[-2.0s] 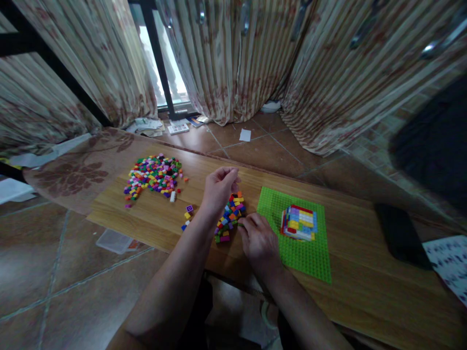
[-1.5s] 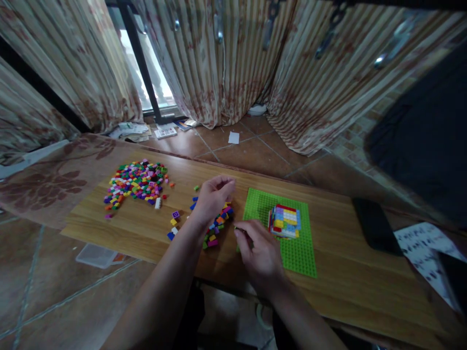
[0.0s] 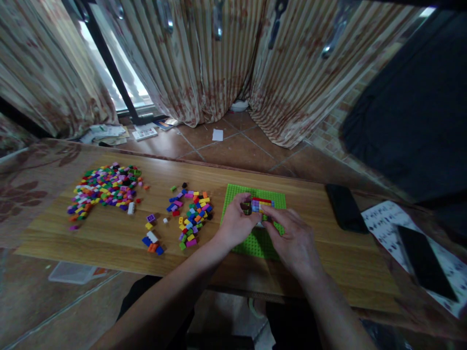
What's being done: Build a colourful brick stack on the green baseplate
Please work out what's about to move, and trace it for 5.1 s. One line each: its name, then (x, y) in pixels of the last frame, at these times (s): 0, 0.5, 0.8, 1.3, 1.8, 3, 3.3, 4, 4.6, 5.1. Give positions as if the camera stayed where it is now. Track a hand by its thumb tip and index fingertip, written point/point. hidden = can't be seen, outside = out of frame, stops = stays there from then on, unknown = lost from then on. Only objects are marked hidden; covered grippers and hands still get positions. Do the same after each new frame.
left hand: (259, 215)/(254, 197) (260, 215)/(252, 199) (260, 215)/(254, 200) (264, 215)/(254, 199) (262, 216)/(253, 197) (195, 167)/(194, 172) (192, 169)/(192, 173) (189, 172)/(190, 173) (191, 174)/(191, 174) (192, 175)/(191, 174)
right hand: (267, 221)/(258, 208) (273, 220)/(268, 205) (271, 220)/(265, 210) (270, 220)/(263, 209) (276, 217)/(271, 206) (235, 231)/(228, 229) (213, 235)/(207, 233) (201, 237)/(193, 234) (193, 245)/(191, 247) (191, 245)/(191, 250)

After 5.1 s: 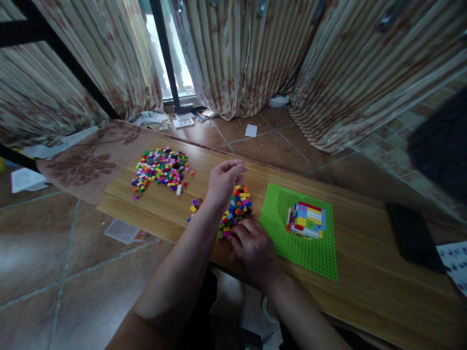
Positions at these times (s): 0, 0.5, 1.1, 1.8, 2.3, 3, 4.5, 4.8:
magenta brick: (229, 236) (246, 219) (273, 208) hidden hidden (252, 210) hidden hidden
small red brick: hidden hidden hidden hidden hidden hidden (250, 214) (268, 207)
left hand: (247, 166)/(244, 165) (257, 171)/(253, 171) (281, 205)/(269, 214) (253, 203)/(256, 206) (245, 203)/(249, 207) (254, 191)/(255, 196) (246, 177)/(245, 179) (267, 198)/(264, 206)
right hand: (231, 233)/(230, 238) (251, 222)/(248, 224) (274, 211)/(274, 214) (240, 227)/(234, 220) (241, 225)/(239, 226) (255, 225)/(246, 222) (253, 214)/(249, 207) (271, 211)/(267, 206)

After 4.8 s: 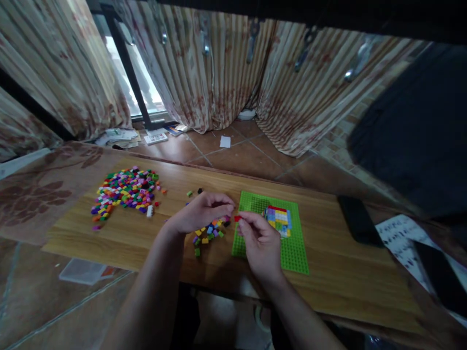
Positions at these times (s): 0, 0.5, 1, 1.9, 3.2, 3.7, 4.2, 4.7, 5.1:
small red brick: (237, 218) (258, 217) (270, 222) (284, 225) stops
left hand: (234, 210)/(234, 217) (263, 224)/(260, 224) (272, 223)/(269, 227) (266, 218)/(267, 222) (268, 220)/(268, 225) (268, 220)/(268, 224) (260, 213)/(259, 217) (195, 197)/(202, 196) (208, 209)/(212, 208)
right hand: (240, 221)/(237, 216) (263, 219)/(260, 217) (270, 227)/(265, 217) (285, 232)/(280, 219) (286, 225)/(286, 214) (283, 223)/(285, 213) (309, 214)/(305, 212) (309, 219)/(310, 216) (305, 218)/(305, 216)

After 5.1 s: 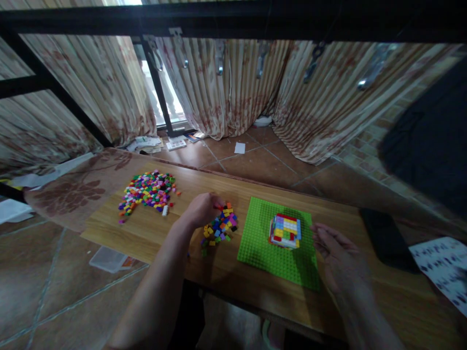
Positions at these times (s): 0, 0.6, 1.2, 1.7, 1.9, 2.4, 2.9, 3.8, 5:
small red brick: (218, 206) (283, 226) (296, 237) hidden hidden hidden hidden hidden (294, 235)
left hand: (217, 213)/(222, 212) (283, 231)/(288, 227) (296, 239)/(300, 235) (294, 241)/(301, 234) (296, 241)/(301, 234) (296, 241)/(301, 234) (295, 241)/(301, 233) (294, 239)/(299, 235) (291, 240)/(297, 233)
right hand: (317, 229)/(318, 228) (316, 226)/(313, 224) (312, 226)/(308, 225) (298, 234)/(298, 230) (298, 234)/(299, 230) (298, 234)/(299, 230) (301, 231)/(299, 228) (296, 234)/(297, 230) (300, 231)/(298, 230)

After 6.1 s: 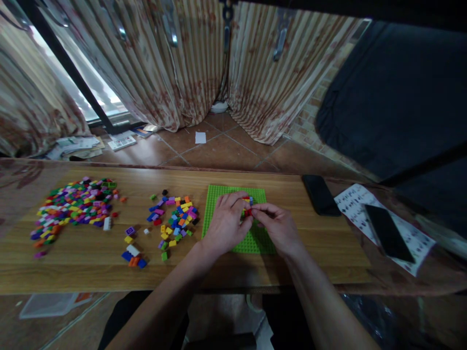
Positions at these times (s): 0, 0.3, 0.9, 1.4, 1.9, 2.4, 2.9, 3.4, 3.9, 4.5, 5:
left hand: (249, 216)/(251, 211) (249, 216)/(251, 212) (247, 217)/(252, 214) (246, 217)/(251, 214) (244, 219)/(252, 211) (223, 208)/(232, 197) (236, 207)/(236, 210) (241, 207)/(236, 206) (242, 209)/(236, 206) (172, 176)/(176, 183) (86, 175)/(94, 180)
right hand: (251, 210)/(250, 209) (253, 208)/(251, 210) (255, 207)/(252, 210) (248, 213)/(251, 209) (248, 212)/(252, 210) (248, 210)/(252, 210) (248, 206)/(248, 206) (252, 203)/(252, 204) (246, 210)/(250, 203) (202, 239)/(194, 238) (176, 245)/(169, 244)

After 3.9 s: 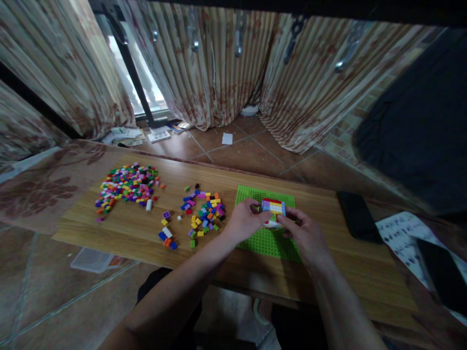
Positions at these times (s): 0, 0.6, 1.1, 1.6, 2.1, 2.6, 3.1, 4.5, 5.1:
long white brick: (167, 231) (167, 231) (167, 231) (185, 229) (206, 225) (232, 221) (277, 222) (272, 220) (271, 219)
left hand: (272, 214)/(265, 209) (215, 171)/(216, 178) (149, 160)/(153, 165) (131, 162)/(131, 165) (142, 164)/(142, 164) (215, 184)/(215, 182) (268, 219)/(269, 217) stops
right hand: (278, 215)/(280, 210) (235, 234)/(228, 232) (208, 234)/(202, 232) (154, 248)/(159, 235) (175, 230)/(174, 228) (239, 224)/(231, 220) (286, 225)/(280, 221) (279, 224)/(274, 218) (278, 216)/(283, 206)

